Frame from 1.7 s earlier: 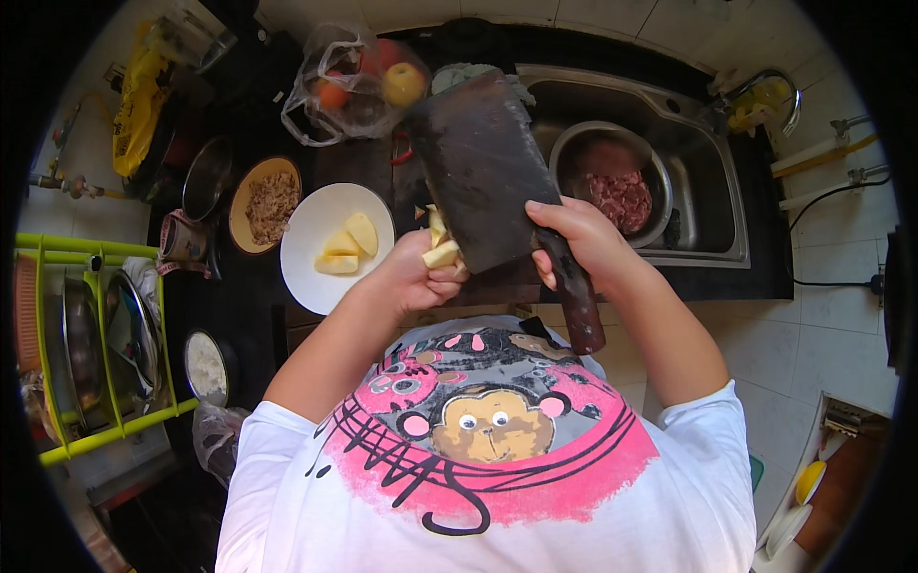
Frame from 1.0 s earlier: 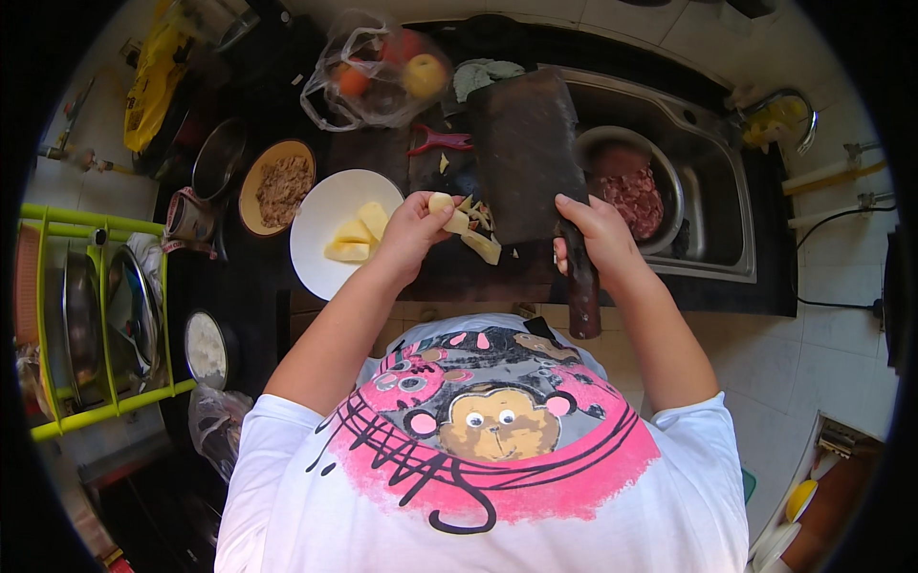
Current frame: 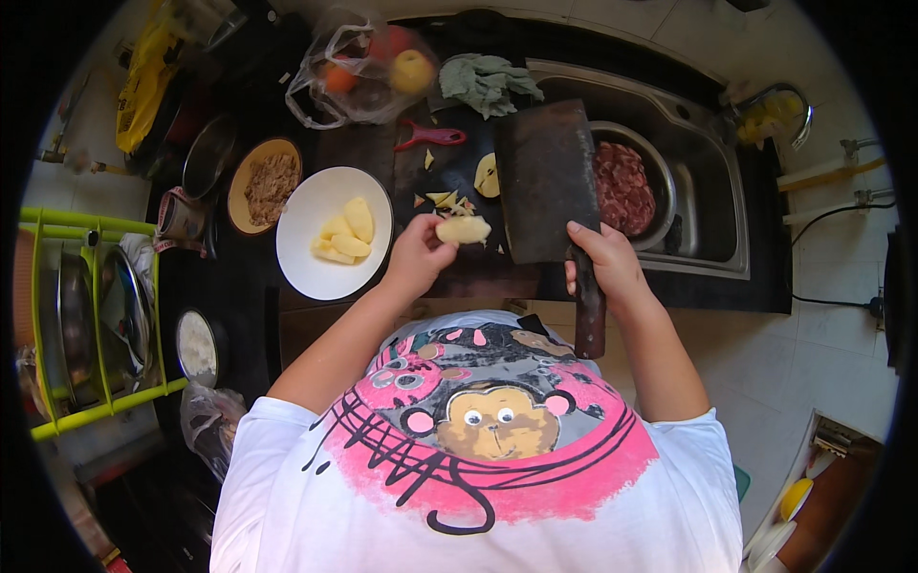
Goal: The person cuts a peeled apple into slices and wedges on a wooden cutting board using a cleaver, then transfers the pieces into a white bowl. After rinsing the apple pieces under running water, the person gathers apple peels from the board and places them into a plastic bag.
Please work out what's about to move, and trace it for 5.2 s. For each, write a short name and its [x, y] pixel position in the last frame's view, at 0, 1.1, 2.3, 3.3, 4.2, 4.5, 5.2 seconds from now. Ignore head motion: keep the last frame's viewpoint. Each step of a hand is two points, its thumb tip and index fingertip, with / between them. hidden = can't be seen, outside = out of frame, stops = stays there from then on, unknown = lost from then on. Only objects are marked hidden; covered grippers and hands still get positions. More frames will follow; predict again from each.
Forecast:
large dark cleaver: [546, 186] [422, 292] [504, 162] [484, 160] [472, 156] [483, 137] [593, 157]
peeled apple wedge: [463, 229] [421, 213] [426, 234] [426, 245] [436, 244] [414, 206] hidden
left hand: [454, 242]/[450, 225] [448, 241]/[442, 216] [427, 209]/[441, 214] [435, 224]/[446, 220] [437, 216]/[444, 220] [399, 187]/[407, 194] [483, 183]/[473, 163]
right hand: [571, 223]/[570, 239] [535, 310]/[509, 272] [563, 221]/[553, 236] [550, 218]/[546, 237] [520, 196]/[518, 216] [518, 176]/[515, 193] [613, 209]/[604, 227]

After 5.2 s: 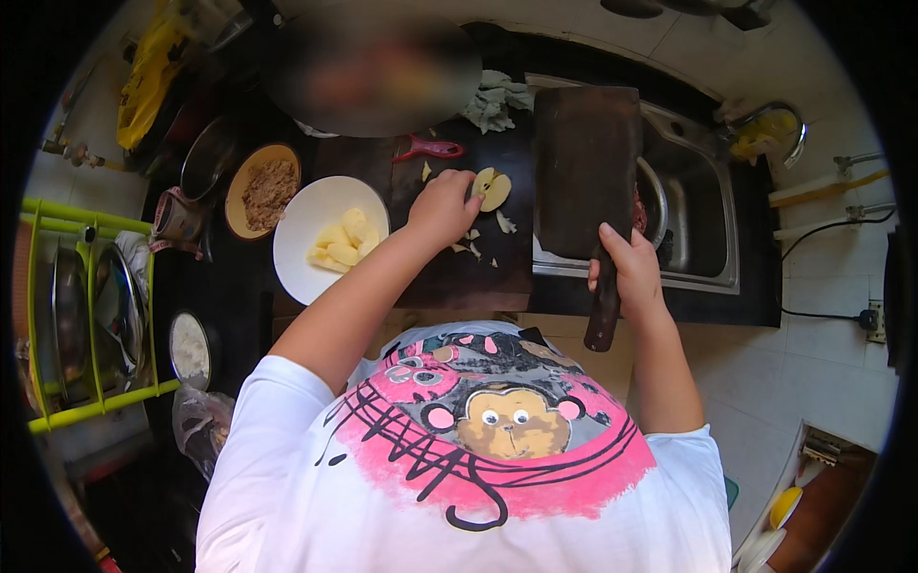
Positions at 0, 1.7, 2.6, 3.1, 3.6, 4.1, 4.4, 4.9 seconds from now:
large dark cleaver: [587, 175] [480, 225] [463, 231] [456, 237] [499, 222] [437, 286] [430, 291] [442, 288]
peeled apple half: [491, 189] [454, 252] [456, 257] [457, 262] hidden hidden hidden hidden
peeled apple wedge: hidden hidden hidden hidden [457, 270] [445, 260] [438, 254] [425, 243]
left hand: [478, 197]/[469, 177] [444, 259]/[431, 242] [448, 264]/[440, 251] [453, 268]/[444, 259] [458, 277]/[451, 259] [423, 274]/[449, 262] [396, 255]/[427, 245] [407, 250]/[431, 244]
right hand: [604, 226]/[596, 243] [526, 282]/[536, 285] [509, 276]/[527, 282] [497, 277]/[518, 283] [523, 287]/[528, 290] [526, 319]/[507, 286] [520, 317]/[503, 287] [530, 320]/[513, 287]

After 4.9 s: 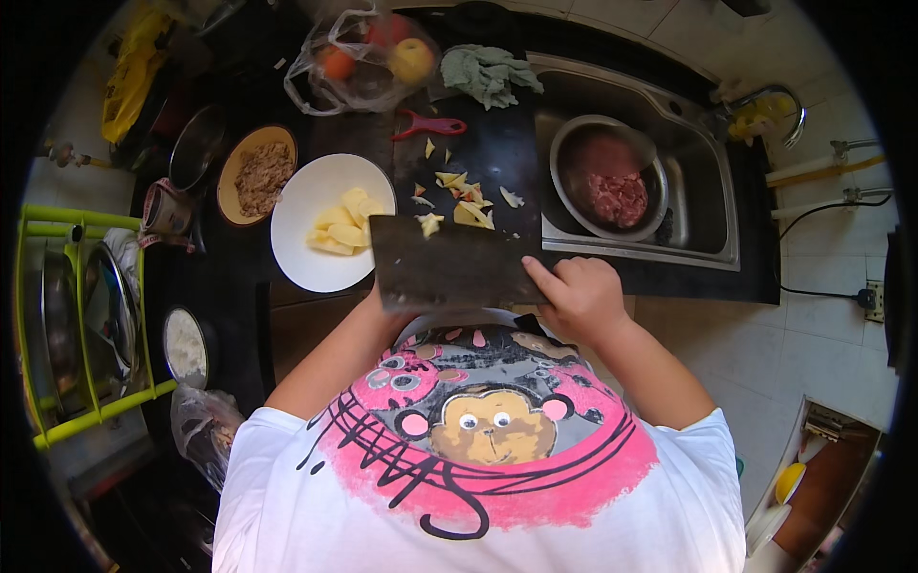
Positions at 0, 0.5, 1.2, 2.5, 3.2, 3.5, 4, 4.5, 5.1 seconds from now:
large dark cleaver: [453, 266] [433, 285] [431, 306] [470, 217] [431, 272] [442, 268] [455, 205] [502, 176] [493, 175]
peeled apple wedge: [432, 221] [421, 224] [435, 231] [431, 233] [425, 213] [425, 216] [416, 210] [436, 226] [437, 233]
left hand: [414, 229]/[438, 222] [411, 218]/[435, 225] [413, 230]/[438, 232] [425, 214]/[435, 226] [404, 250]/[431, 227] [408, 227]/[435, 220] [407, 198]/[417, 202] [438, 205]/[436, 227] [445, 216]/[439, 235]
right hand: [545, 297]/[528, 263] [539, 302]/[518, 273] [544, 319]/[526, 280] [556, 283]/[547, 247] [537, 299]/[520, 265] [540, 293]/[526, 260] [537, 277]/[538, 256] [555, 213]/[551, 229] [542, 201]/[541, 217]

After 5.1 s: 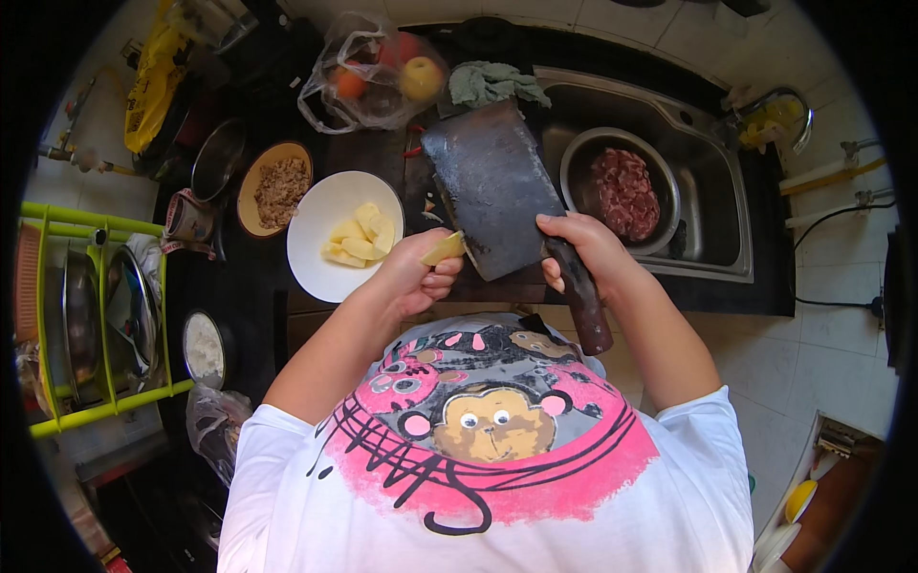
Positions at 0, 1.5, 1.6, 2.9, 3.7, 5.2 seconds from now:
large dark cleaver: [495, 192] [570, 201] [569, 201] [442, 289] [460, 240] [457, 237]
thick peeled apple wedge: hidden [485, 246] [483, 246] [442, 231] [438, 247] [441, 247]
left hand: [451, 231]/[445, 249] [471, 259]/[465, 234] [469, 259]/[464, 235] [423, 233]/[461, 236] [420, 218]/[444, 215] [423, 218]/[453, 220]
right hand: [542, 216]/[542, 232] [600, 233]/[598, 247] [599, 235]/[598, 248] [546, 306]/[526, 273] [552, 288]/[542, 264] [543, 289]/[533, 263]

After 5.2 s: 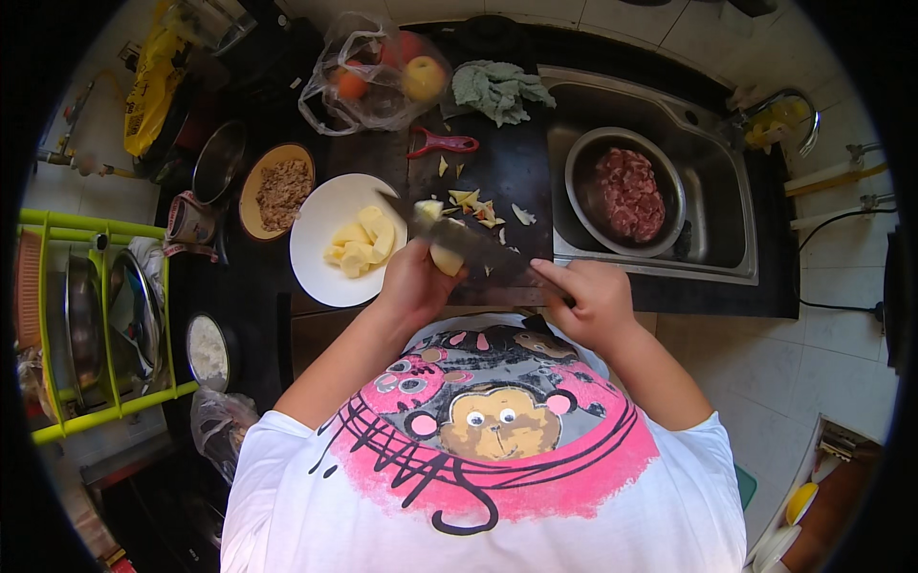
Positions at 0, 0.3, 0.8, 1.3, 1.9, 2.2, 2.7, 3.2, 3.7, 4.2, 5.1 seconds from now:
large dark cleaver: [462, 241] [433, 286] [435, 299] [447, 289] [445, 275] [533, 178] [523, 186] [514, 185] [500, 180] [490, 149] [530, 166]
thick peeled apple wedge: [446, 255] [441, 232] [435, 236] [441, 234] [437, 230] [433, 243] [444, 257] [446, 265] [455, 273] [431, 230] [428, 238]
left hand: [426, 221]/[457, 223] [413, 226]/[453, 236] [407, 228]/[446, 234] [408, 242]/[437, 233] [423, 232]/[441, 222] [415, 210]/[444, 220] [430, 216]/[460, 234] [437, 224]/[454, 237] [447, 234]/[464, 248] [413, 207]/[436, 215] [469, 271]/[464, 239]
right hand: [549, 294]/[538, 267] [540, 315]/[522, 282] [544, 322]/[526, 290] [546, 315]/[531, 285] [541, 312]/[531, 284] [575, 253]/[571, 266] [577, 252]/[571, 266] [569, 258]/[569, 272] [554, 241]/[549, 253] [523, 197]/[520, 213] [553, 209]/[551, 223]

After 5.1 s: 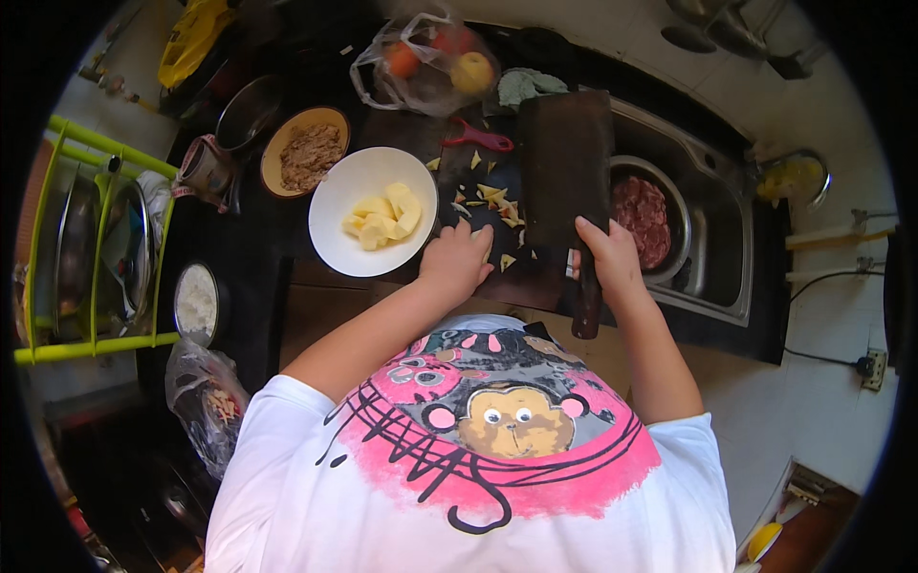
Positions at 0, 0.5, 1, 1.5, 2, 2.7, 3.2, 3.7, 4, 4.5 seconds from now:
large dark cleaver: [565, 175] [568, 185] [560, 198] [529, 227] [521, 282] [562, 172] [524, 135] [537, 112] stops
white bowl: [373, 211] [373, 211] [373, 211] [373, 211] [373, 211] [372, 214] [372, 238] [379, 246] [451, 225] [656, 235]
left hand: [483, 266]/[484, 234] [447, 222]/[445, 211] [462, 233]/[462, 227] [397, 212]/[395, 178] [498, 225]/[482, 173] [339, 261]/[328, 261] [354, 293]/[358, 272] [336, 296]/[349, 268] [395, 263]/[415, 242] [642, 257]/[639, 251]
right hand: [580, 219]/[575, 232] [577, 243]/[577, 256] [575, 257]/[578, 273] [576, 292]/[580, 262] [593, 309]/[590, 279] [609, 246]/[618, 225] [572, 193]/[580, 170] [539, 175]/[554, 158] [612, 209]/[628, 194] [732, 192]/[744, 177]

